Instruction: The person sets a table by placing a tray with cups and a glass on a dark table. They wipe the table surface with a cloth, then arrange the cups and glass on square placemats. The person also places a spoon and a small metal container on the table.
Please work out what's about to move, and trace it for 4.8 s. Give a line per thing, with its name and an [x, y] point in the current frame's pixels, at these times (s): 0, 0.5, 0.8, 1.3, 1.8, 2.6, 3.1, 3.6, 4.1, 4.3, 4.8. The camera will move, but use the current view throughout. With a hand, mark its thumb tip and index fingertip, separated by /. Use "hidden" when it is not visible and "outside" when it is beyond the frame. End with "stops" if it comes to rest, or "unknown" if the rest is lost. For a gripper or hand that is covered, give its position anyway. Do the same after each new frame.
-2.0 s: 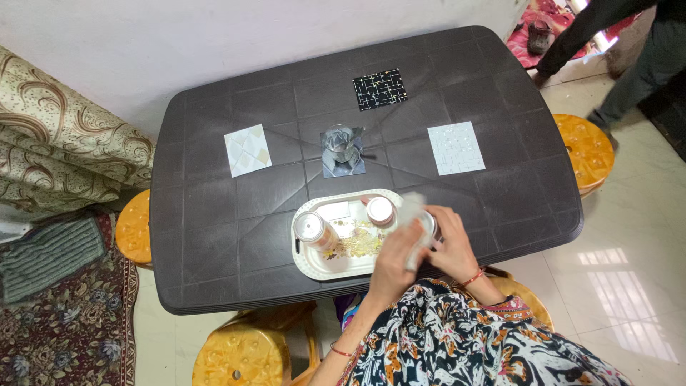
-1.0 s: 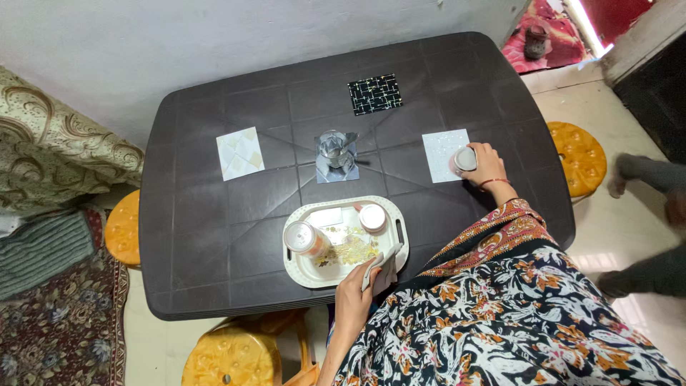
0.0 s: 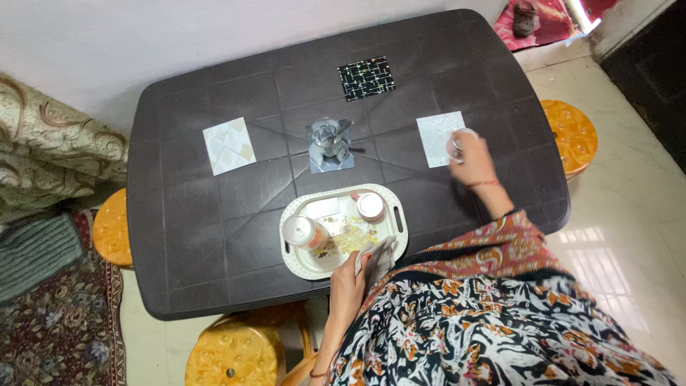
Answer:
pink steel-lined mug: [370, 207] [369, 208] [387, 207] [415, 228] [412, 254] [413, 263] [400, 259] [407, 250] [436, 131] [433, 126] [439, 129]
light grey cloth: [377, 261] [377, 260] [354, 213] [389, 217] [387, 250] [367, 235] [375, 230] [372, 252] [368, 263] [356, 272] [350, 267]
left hand: [367, 257]/[364, 255] [362, 258]/[358, 260] [355, 243]/[350, 228] [390, 230]/[389, 203] [394, 237]/[392, 212] [408, 245]/[397, 217] [365, 226]/[378, 223] [357, 228]/[371, 229] [344, 249]/[351, 244] [329, 263]/[336, 255] [325, 257]/[330, 253]
right hand: [451, 158]/[454, 136] [367, 225]/[374, 191] [380, 219]/[399, 193] [401, 245]/[427, 211] [401, 272]/[419, 236] [397, 279]/[412, 238] [390, 279]/[406, 236] [400, 271]/[409, 229] [427, 143]/[444, 117] stops

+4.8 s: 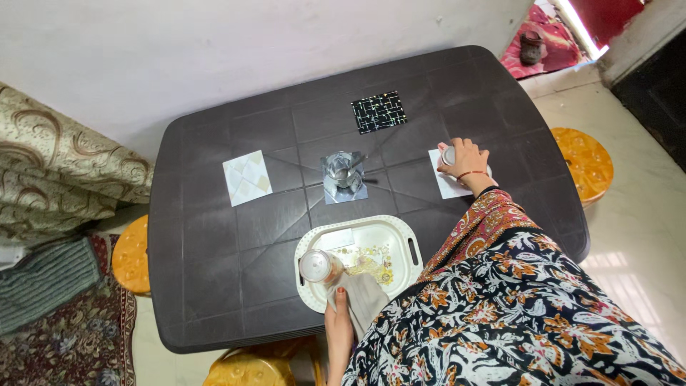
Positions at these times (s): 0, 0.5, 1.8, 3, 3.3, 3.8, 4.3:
light grey cloth: [363, 299] [369, 299] [362, 289] [359, 293] [359, 292] [374, 294] [304, 330]
left hand: [338, 290]/[343, 284] [343, 283]/[351, 283] [337, 276]/[343, 274] [333, 281]/[341, 279] [334, 279]/[343, 278] [348, 278]/[357, 274] [264, 326]/[277, 315]
right hand: [439, 170]/[452, 143] [469, 165]/[458, 141] [465, 155]/[487, 137] [452, 187]/[457, 142] [451, 186]/[462, 143] [543, 124]/[562, 111] unknown

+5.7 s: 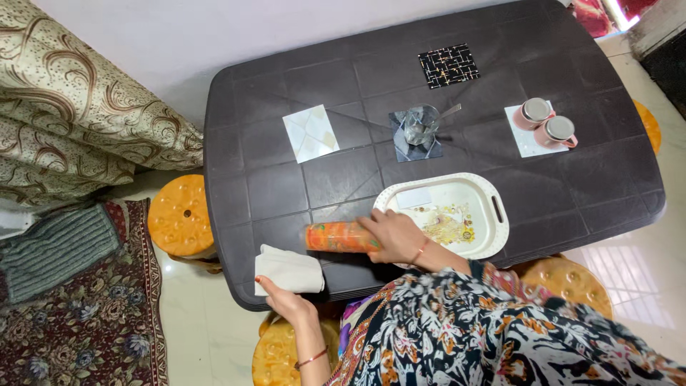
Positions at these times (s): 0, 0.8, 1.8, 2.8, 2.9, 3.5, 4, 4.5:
light grey cloth: [290, 270] [300, 260] [319, 275] [365, 235] [365, 233] [358, 218] [394, 197] [386, 215]
stack of orange patterned glasses: [343, 237] [289, 219] [288, 209] stops
left hand: [259, 277]/[275, 264] [269, 264]/[288, 261] [286, 270]/[307, 271] [350, 221]/[361, 222] [353, 219]/[363, 222] [361, 235]/[359, 210] [376, 217]/[386, 183] [378, 219]/[381, 210]
right hand: [373, 257]/[360, 220] [289, 235]/[264, 205] [387, 189]/[391, 187] [408, 200]/[428, 184] [407, 199]/[427, 184] [423, 205]/[424, 198] [442, 203]/[441, 198] [450, 202]/[447, 198]

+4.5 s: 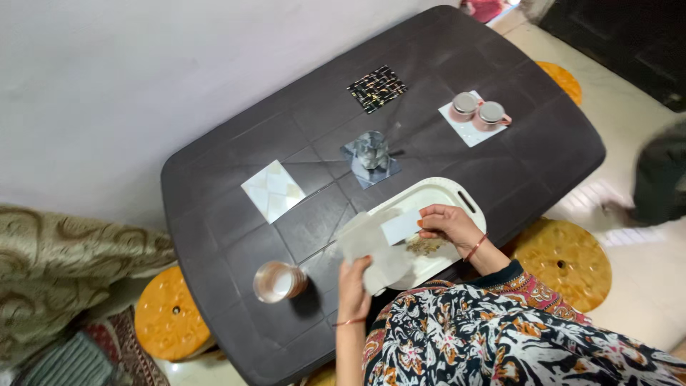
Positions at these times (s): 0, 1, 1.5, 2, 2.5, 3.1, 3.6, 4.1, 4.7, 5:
pink steel-lined mug: [489, 116] [493, 109] [509, 114] [518, 142] [518, 144] [513, 147] [513, 149] [493, 117] [478, 111] [474, 113]
pink steel-lined mug: [463, 107] [463, 107] [463, 107] [463, 107] [463, 107] [463, 107] [463, 100] [438, 135] [448, 158] [471, 149]
light grey cloth: [372, 251] [330, 258] stops
small white rectangular card: [402, 226] [409, 198] [444, 180] [475, 150] [503, 147] [509, 143] [509, 143] [493, 107] [481, 98] [498, 84]
left hand: [365, 260]/[365, 250] [403, 209]/[401, 208] [438, 187]/[435, 185] [465, 154]/[463, 152] [494, 145]/[489, 144] [492, 115]/[480, 122] [466, 109]/[470, 90] [447, 138]/[429, 122] [446, 156]/[433, 153] [458, 143]/[468, 134]
right hand: [425, 220]/[422, 217] [485, 119]/[505, 94] [501, 130]/[517, 116] [510, 165]/[535, 142] [511, 162]/[527, 139] [504, 163]/[521, 138] [505, 161]/[520, 138] [489, 128]/[502, 107] [480, 122]/[495, 97] [501, 142]/[505, 111]

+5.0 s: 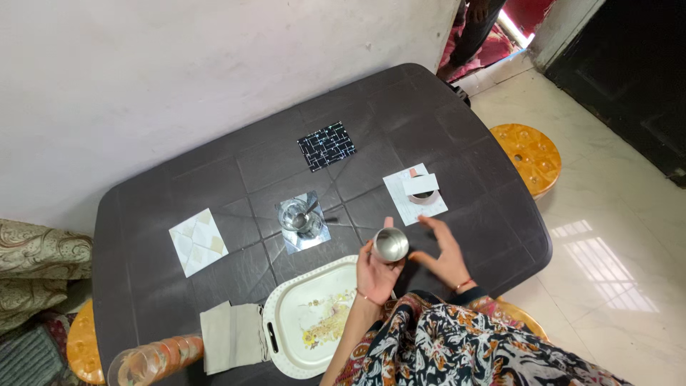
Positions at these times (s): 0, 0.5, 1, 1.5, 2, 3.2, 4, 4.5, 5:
pink steel-lined mug: [422, 192] [422, 192] [422, 192] [422, 192] [422, 192] [414, 191] [417, 185] [416, 184] [405, 182]
pink steel-lined mug: [390, 246] [422, 216] [429, 176] [426, 178] [426, 179] [422, 177] [455, 181] [442, 193] [433, 190]
small white rectangular card: [420, 184] [420, 184] [413, 186] [413, 187] [412, 186] [406, 184] [417, 175] [418, 175] [404, 176]
left hand: [371, 241]/[388, 230] [390, 231]/[405, 230] [407, 190]/[408, 197] [411, 193]/[411, 195] [405, 193]/[406, 198] [402, 190]/[400, 180] [413, 201]/[408, 156] [407, 198]/[415, 146] [402, 188]/[383, 150]
right hand: [412, 252]/[424, 217] [409, 229]/[430, 198] [422, 188]/[438, 154] [422, 193]/[432, 159] [430, 201]/[453, 159] [428, 200]/[435, 176] [456, 195]/[457, 191] [447, 205]/[447, 200] [444, 201]/[441, 191]

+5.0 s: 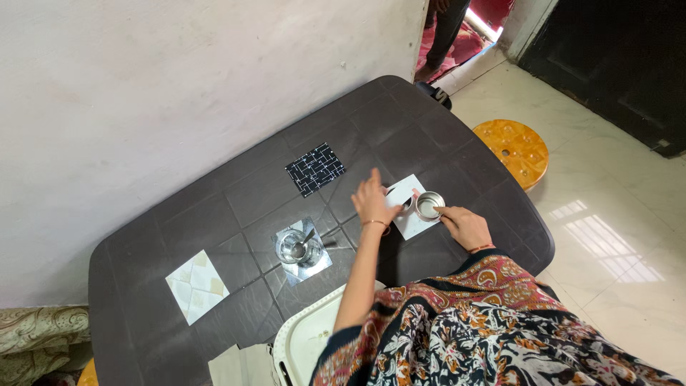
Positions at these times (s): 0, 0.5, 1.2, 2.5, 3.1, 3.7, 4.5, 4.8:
small white rectangular card: [398, 196] [396, 197] [406, 212] [415, 202] [415, 203] [417, 202] [411, 218] [411, 218]
left hand: [398, 209]/[373, 174] [384, 209]/[382, 212] [389, 219]/[389, 220] [400, 250]/[405, 258] [398, 263]/[407, 271] [387, 282]/[398, 292] [327, 339]/[329, 333] outside/[287, 382]
right hand: [442, 218]/[438, 208] [466, 229]/[463, 210] [456, 230]/[448, 227] [413, 210]/[411, 211] [427, 221]/[424, 220] [432, 219]/[432, 207] [488, 241]/[482, 233] [451, 291]/[449, 289]

